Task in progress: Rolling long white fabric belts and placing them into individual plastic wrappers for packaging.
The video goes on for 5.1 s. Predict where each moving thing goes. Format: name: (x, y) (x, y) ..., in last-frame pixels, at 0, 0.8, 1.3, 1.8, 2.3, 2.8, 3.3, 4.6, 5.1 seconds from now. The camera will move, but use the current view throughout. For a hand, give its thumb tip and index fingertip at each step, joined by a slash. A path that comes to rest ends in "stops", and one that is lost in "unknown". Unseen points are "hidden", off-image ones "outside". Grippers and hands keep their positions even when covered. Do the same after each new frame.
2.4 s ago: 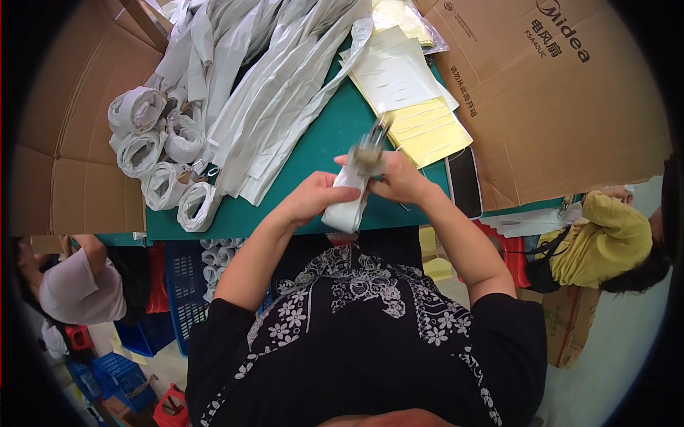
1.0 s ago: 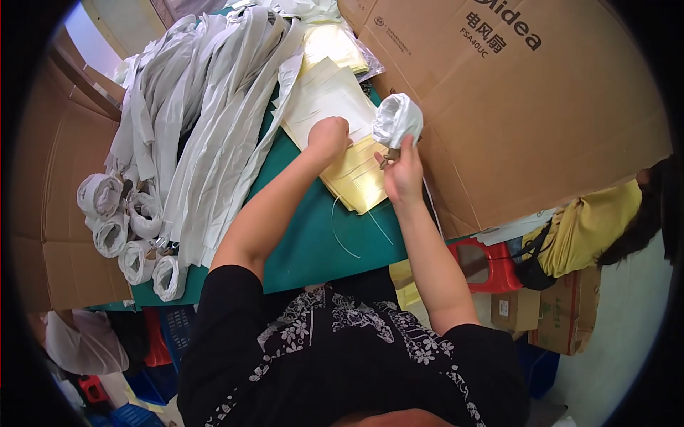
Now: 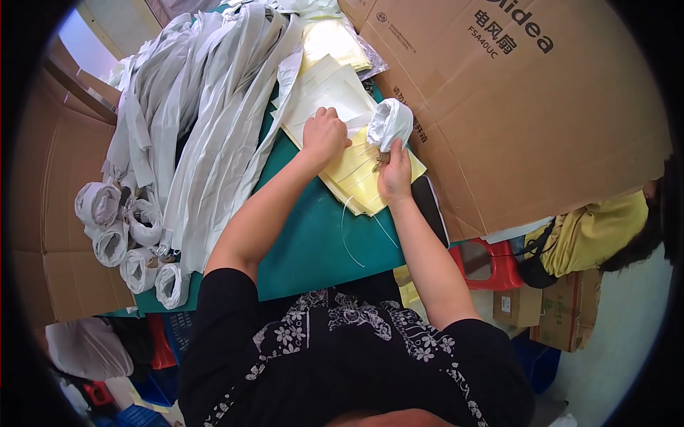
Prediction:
rolled white belt with metal buckle: (389, 125) (386, 124) (313, 161) (294, 192) (284, 194) (271, 204) (249, 232) (271, 239) (272, 263)
white adhesive strip: (357, 123) (285, 134) (303, 179) (283, 206) (287, 211) (294, 226) (268, 230) (294, 247) (292, 259)
left hand: (342, 140)/(342, 136) (263, 106)/(266, 88) (298, 188)/(296, 176) (292, 200)/(277, 208) (280, 217)/(272, 219) (292, 236)/(283, 207) (276, 267)/(284, 215) (278, 247)/(292, 240) (273, 267)/(284, 263)
right hand: (402, 139)/(390, 127) (395, 137)/(386, 127) (332, 175)/(337, 152) (310, 216)/(317, 191) (315, 206)/(309, 192) (304, 237)/(305, 220) (286, 261)/(273, 238) (300, 233)/(299, 224) (289, 249)/(287, 253)

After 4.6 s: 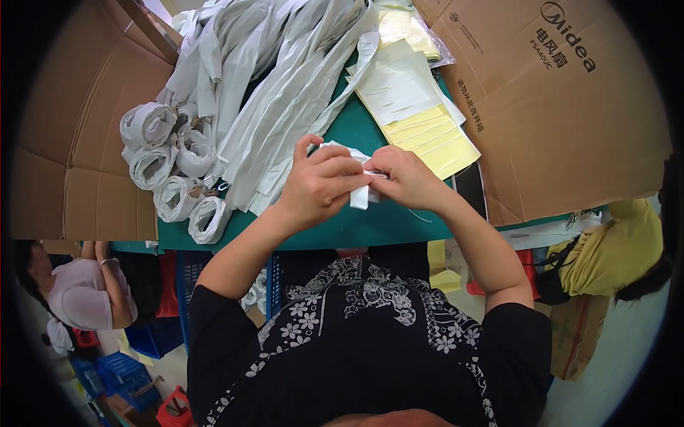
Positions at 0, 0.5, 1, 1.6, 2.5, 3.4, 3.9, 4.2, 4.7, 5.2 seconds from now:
rolled white belt with metal buckle: (351, 171) (347, 196) (345, 197) (325, 206) (151, 229) (156, 229) stops
long white belt with metal clasp: (331, 111) (331, 111) (331, 111) (331, 111) (331, 111) (367, 147) (368, 145) (362, 141) (311, 118) (391, 96)
white adhesive strip: (362, 190) (358, 200) (349, 196) hidden hidden hidden hidden hidden hidden hidden
left hand: (348, 186)/(366, 179) (336, 207)/(353, 200) (328, 202)/(336, 190) (318, 216)/(305, 167) (169, 201)/(164, 198) (337, 215)/(346, 194) (357, 233)/(376, 225) (348, 234)/(358, 224) (183, 328)/(174, 320) (366, 214)/(364, 202)
right hand: (369, 179)/(368, 172) (358, 189)/(351, 197) (345, 180)/(346, 195) (321, 165)/(318, 181) (323, 154)/(326, 160) (366, 144)/(356, 151) (370, 145)/(362, 148) (370, 126)/(355, 126) (374, 26)/(362, 25) (419, 40)/(431, 54)

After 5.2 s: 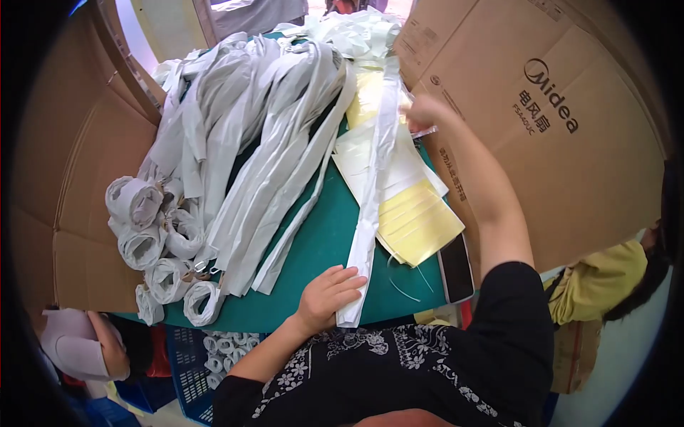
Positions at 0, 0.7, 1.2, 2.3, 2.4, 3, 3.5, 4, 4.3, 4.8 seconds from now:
long white belt with metal clasp: (375, 176) (364, 234) (359, 220) (359, 216) (355, 216) (350, 218) (359, 200) (364, 230) (363, 233) (368, 260)
left hand: (359, 301)/(356, 293) (336, 338)/(339, 336) (326, 324)/(322, 316) (323, 306)/(325, 300) (324, 306)/(328, 300) (324, 325)/(328, 322) (322, 283)/(346, 284) (356, 304)/(364, 296) (352, 265)/(358, 270) (360, 250)/(368, 261)
right hand: (399, 109)/(411, 121) (369, 222)/(353, 225) (358, 224)/(342, 224) (351, 224)/(336, 225) (352, 221)/(334, 223) (366, 181)/(342, 185) (356, 189)/(345, 193) (354, 232)/(346, 232) (358, 238)/(348, 237) (373, 277)/(369, 265)

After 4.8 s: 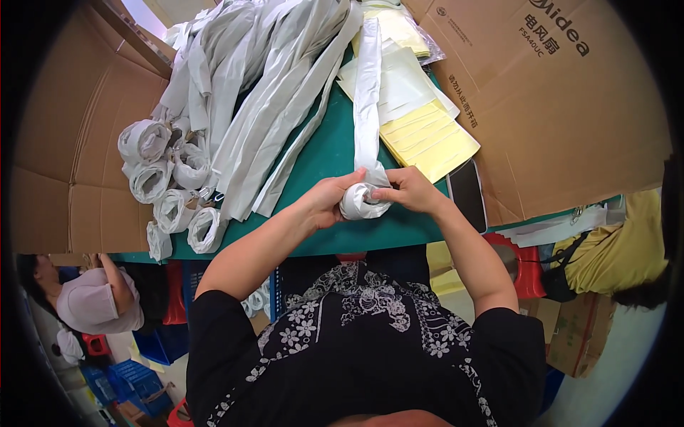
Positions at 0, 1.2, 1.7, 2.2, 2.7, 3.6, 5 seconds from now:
long white belt with metal clasp: (366, 176) (377, 184) (378, 188) (372, 183) (365, 199) (379, 217) (475, 141)
left hand: (361, 171)/(372, 185) (362, 203)/(375, 193) (376, 217)/(377, 216) (369, 220)/(368, 193) (366, 203)/(368, 212) (373, 260)/(384, 246) (392, 128)/(388, 121)
right hand: (375, 200)/(373, 189) (380, 185)/(369, 188) (397, 185)/(377, 163) (375, 179)/(362, 181) (369, 189)/(360, 171) (380, 223)/(356, 163) (483, 157)/(472, 143)

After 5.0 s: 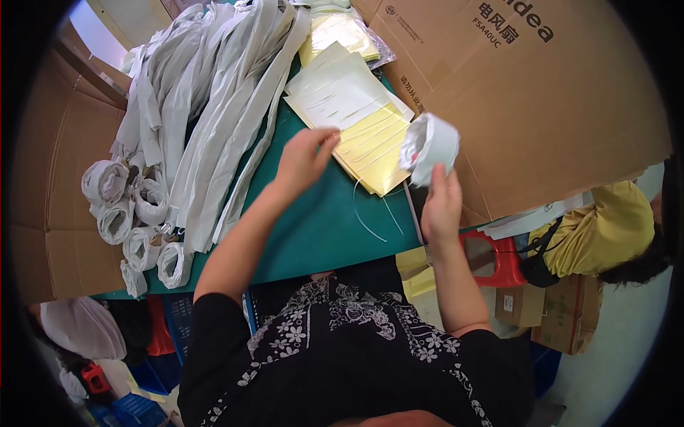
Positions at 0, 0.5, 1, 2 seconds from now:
long white belt with metal clasp: (430, 148) (398, 116) (392, 114) (303, 190)
white adhesive strip: (360, 116) (368, 109) (311, 109) (303, 207)
left hand: (340, 144)/(337, 136) (357, 120)/(352, 117) (308, 91)/(307, 86) (305, 204)/(293, 231)
right hand: (439, 164)/(427, 150) (398, 125)/(393, 118) (392, 124)/(386, 118) (316, 208)/(311, 196)

